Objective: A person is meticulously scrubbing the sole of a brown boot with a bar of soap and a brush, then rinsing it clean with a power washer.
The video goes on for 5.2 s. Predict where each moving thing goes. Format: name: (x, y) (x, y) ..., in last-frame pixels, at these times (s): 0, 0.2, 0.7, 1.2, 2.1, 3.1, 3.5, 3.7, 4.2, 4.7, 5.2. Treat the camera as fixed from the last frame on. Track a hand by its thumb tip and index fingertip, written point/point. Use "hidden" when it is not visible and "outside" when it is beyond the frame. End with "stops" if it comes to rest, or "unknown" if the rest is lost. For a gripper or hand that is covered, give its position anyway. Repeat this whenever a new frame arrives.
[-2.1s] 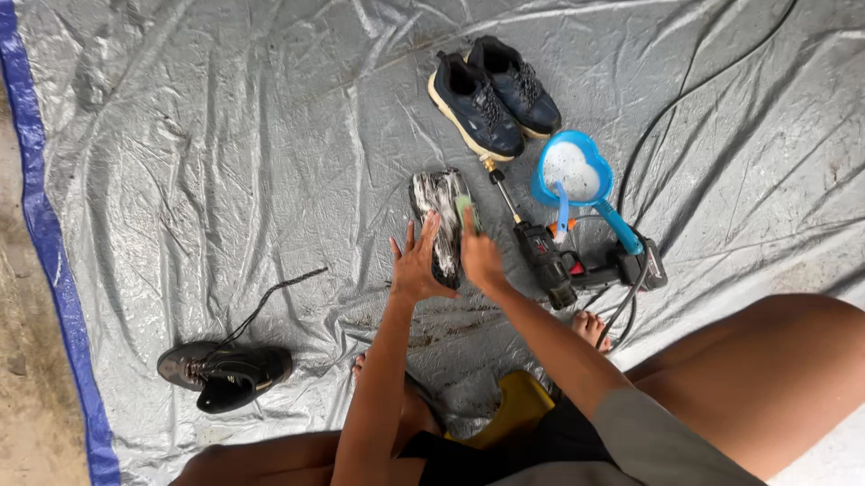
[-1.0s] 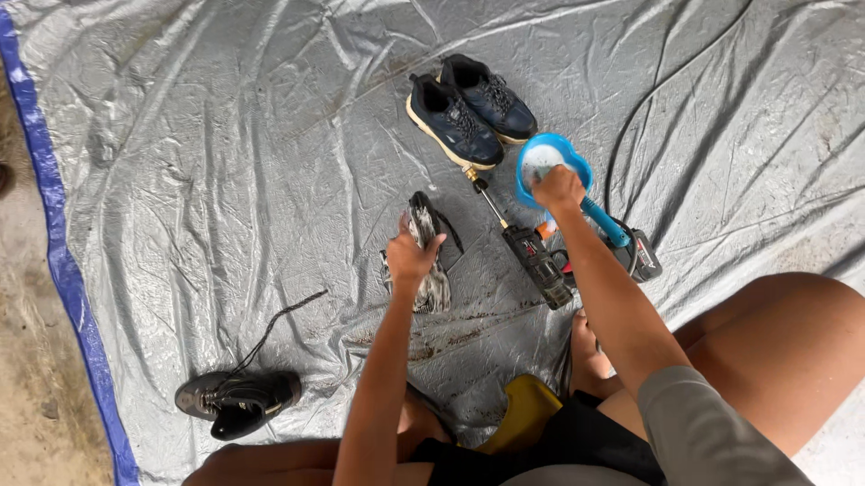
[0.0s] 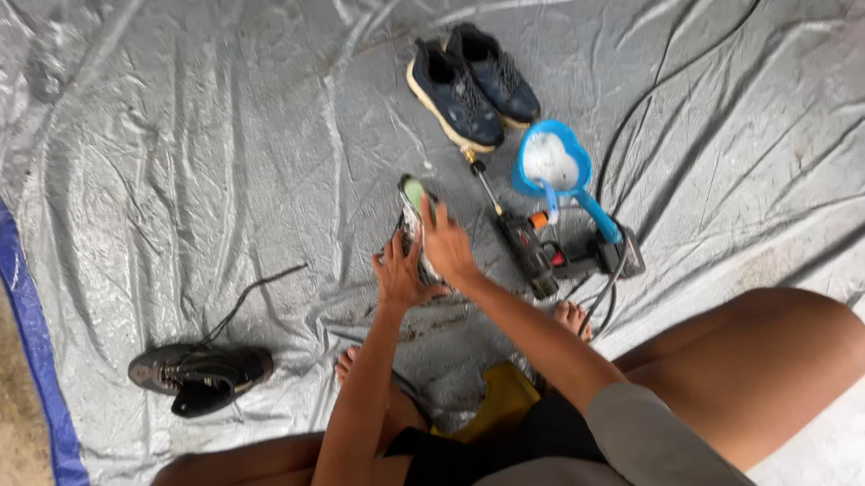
soapy dark boot: (418, 235) (422, 228) (421, 242) (430, 247) (431, 248) (430, 228) (435, 245) (435, 237) (441, 251) stops
green scrub brush: (418, 197) (433, 237) (415, 192) (407, 172) (410, 165) (409, 197) (412, 172) (434, 203) (428, 184) (427, 181) (423, 172)
left hand: (449, 293)/(418, 232) (439, 291)/(419, 238) (448, 299)/(425, 244) stops
right hand: (429, 222)/(422, 196) (443, 262)/(438, 236) (431, 220)/(420, 189) (420, 197)/(407, 166) (422, 192)/(409, 161) (425, 225)/(411, 197) (420, 197)/(411, 170) (441, 229)/(434, 205) (440, 213)/(428, 189) (438, 214)/(425, 181) (428, 196)/(421, 169)

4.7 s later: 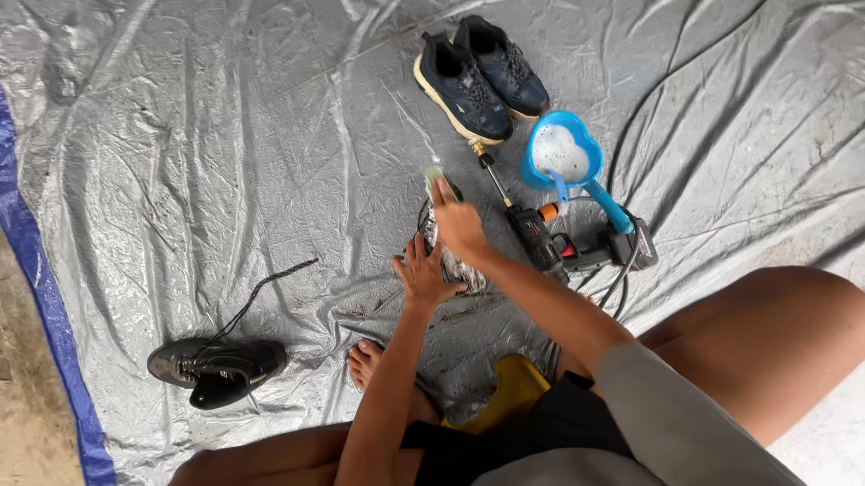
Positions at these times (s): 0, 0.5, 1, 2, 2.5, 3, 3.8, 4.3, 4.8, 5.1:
soapy dark boot: (447, 248) (448, 251) (447, 247) (439, 217) (443, 216) (443, 215) (445, 212) (443, 212) (443, 219) (448, 219)
green scrub brush: (435, 180) (431, 170) (434, 171) (446, 213) (457, 268) (462, 198) (481, 267) (478, 256) (467, 290) (464, 283)
left hand: (470, 288)/(439, 240) (468, 291)/(440, 242) (468, 294)/(442, 246) (451, 271)/(433, 233) (444, 266)/(433, 212) (449, 264)/(438, 203) (453, 266)/(442, 205) (446, 268)/(441, 208) (453, 271)/(440, 210) (445, 263)/(444, 206)
right hand: (446, 212)/(433, 180) (436, 194)/(429, 167) (440, 198)/(432, 172) (459, 245)/(443, 214) (480, 295)/(455, 273) (460, 225)/(458, 198) (483, 287)/(477, 265) (479, 279)/(474, 255) (475, 312)/(461, 290) (472, 305)/(458, 283)

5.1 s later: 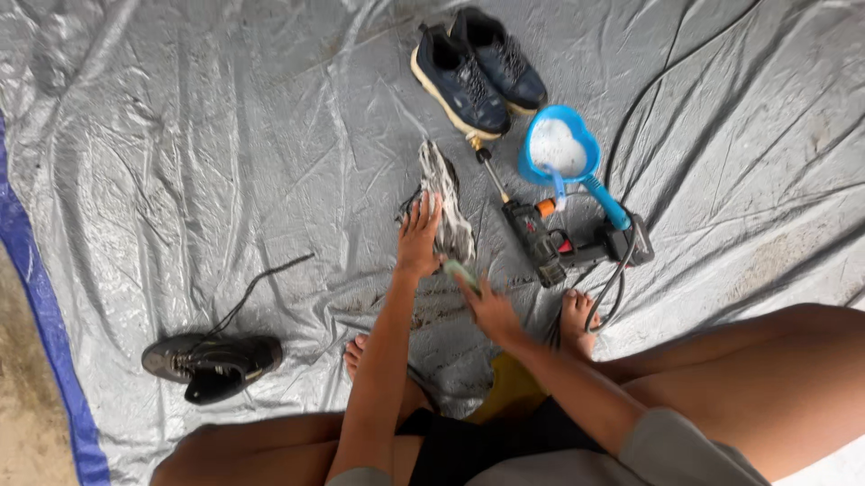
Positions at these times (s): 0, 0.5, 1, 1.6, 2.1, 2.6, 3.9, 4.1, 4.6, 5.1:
soapy dark boot: (443, 208) (443, 203) (456, 191) (447, 159) (442, 158) (441, 167) (455, 192) (450, 194) (431, 179) (446, 194)
green scrub brush: (459, 273) (488, 173) (554, 116) (539, 122) (520, 129) (460, 136) (468, 162) (460, 148) (458, 176) (457, 147)
left hand: (441, 253)/(438, 195) (453, 277)/(447, 220) (451, 232)/(447, 197) (437, 190)/(427, 136) (427, 175)/(427, 141) (428, 188)/(424, 160) (458, 194)/(450, 160) (447, 196)/(439, 161) (436, 195)/(415, 161) (469, 228)/(438, 148)
right hand: (468, 295)/(453, 273) (485, 192)/(498, 159) (546, 134)/(567, 119) (549, 154)/(554, 151) (534, 149)/(517, 116) (476, 165)/(464, 138) (473, 198)/(463, 164) (468, 184)/(459, 150) (463, 210)/(456, 180) (470, 177)/(464, 143)

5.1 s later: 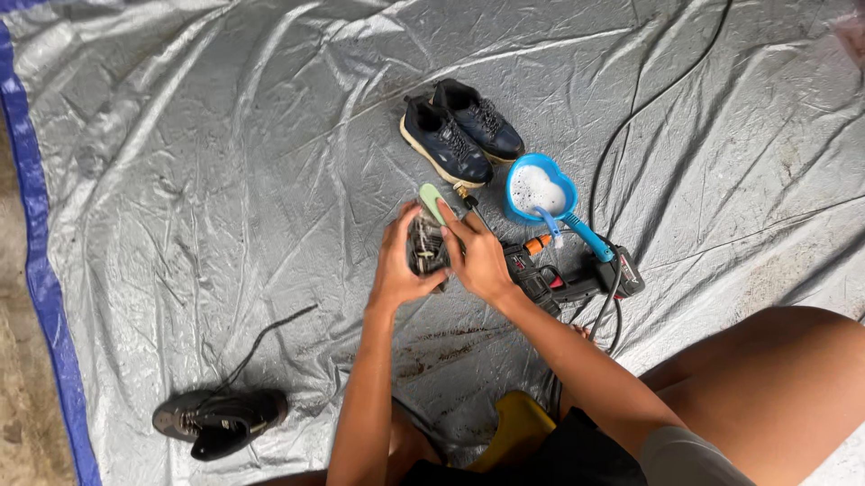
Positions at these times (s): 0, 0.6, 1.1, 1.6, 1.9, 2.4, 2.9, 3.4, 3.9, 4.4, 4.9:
soapy dark boot: (427, 244) (447, 244) (426, 240) (419, 261) (414, 264) (412, 261) (408, 262) (416, 260) stops
green scrub brush: (434, 204) (459, 206) (446, 222) (436, 219) (424, 217) (422, 223) (421, 236) (432, 247) (442, 244) (430, 241) (419, 225)
left hand: (450, 274)/(417, 206) (464, 273)/(445, 214) (446, 269)/(419, 222) (439, 283)/(420, 243) (439, 273)/(419, 243) (442, 274)/(417, 249) (433, 276)/(410, 251) (438, 278)/(414, 244) (437, 282)/(417, 241) (436, 278)/(414, 244) (440, 274)/(414, 250)
right hand: (448, 229)/(439, 199) (464, 238)/(460, 205) (452, 254)/(449, 223) (438, 247)/(436, 219) (429, 245)/(425, 212) (429, 255)/(424, 221) (425, 271)/(423, 239) (434, 280)/(436, 243) (443, 277)/(443, 246) (436, 276)/(436, 241) (424, 256)/(419, 223)

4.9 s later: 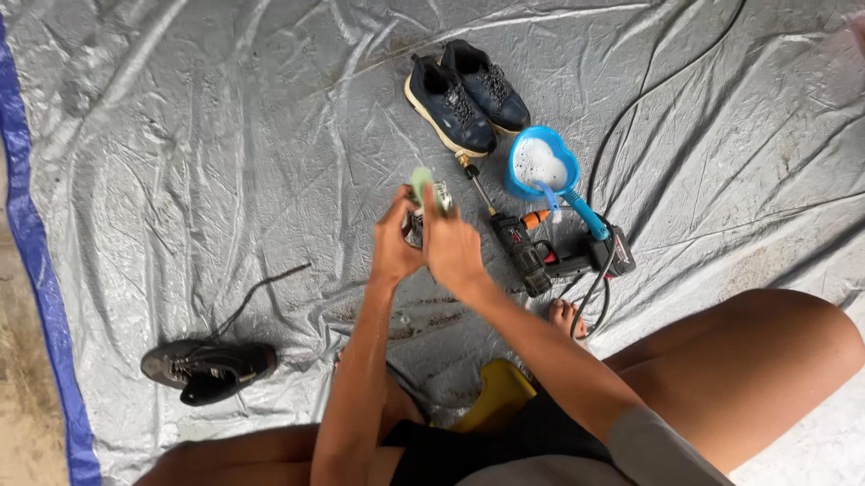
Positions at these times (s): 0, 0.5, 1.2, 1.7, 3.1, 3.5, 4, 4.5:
soapy dark boot: (422, 219) (431, 213) (419, 224) (431, 239) (421, 228) (419, 240) (421, 234) (413, 235)
green scrub brush: (424, 188) (421, 200) (430, 185) (438, 197) (434, 205) (441, 207) (423, 204) (412, 210)
left hand: (443, 238)/(418, 212) (443, 240)/(413, 211) (434, 239)/(390, 186) (413, 247)/(435, 220) (436, 237)/(411, 222) (415, 255)/(411, 207) (411, 241)/(407, 211) (405, 241)/(399, 205)
right hand: (427, 219)/(424, 185) (429, 229)/(423, 196) (437, 212)/(432, 184) (448, 213)/(442, 180) (448, 232)/(432, 203) (465, 216)/(443, 197) (448, 211)/(428, 201) (432, 217)/(415, 204)

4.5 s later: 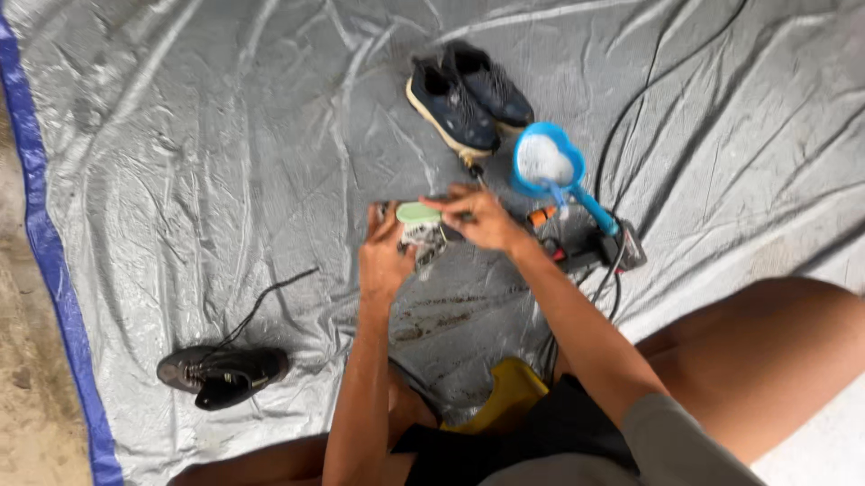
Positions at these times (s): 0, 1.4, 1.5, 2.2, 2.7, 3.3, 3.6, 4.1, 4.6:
green scrub brush: (419, 213) (451, 214) (438, 217) (455, 213) (443, 214) (437, 222) (427, 223) (458, 230) (406, 231)
left hand: (413, 244)/(407, 208) (422, 245)/(417, 213) (427, 249)/(416, 216) (414, 249)/(404, 221) stops
right hand: (440, 219)/(423, 207) (466, 217)/(454, 204) (454, 219)/(444, 208) (467, 218)/(458, 204) (457, 217)/(448, 204) (449, 227)/(438, 214) (439, 227)/(428, 213) (447, 239)/(442, 228) (418, 232)/(423, 229)

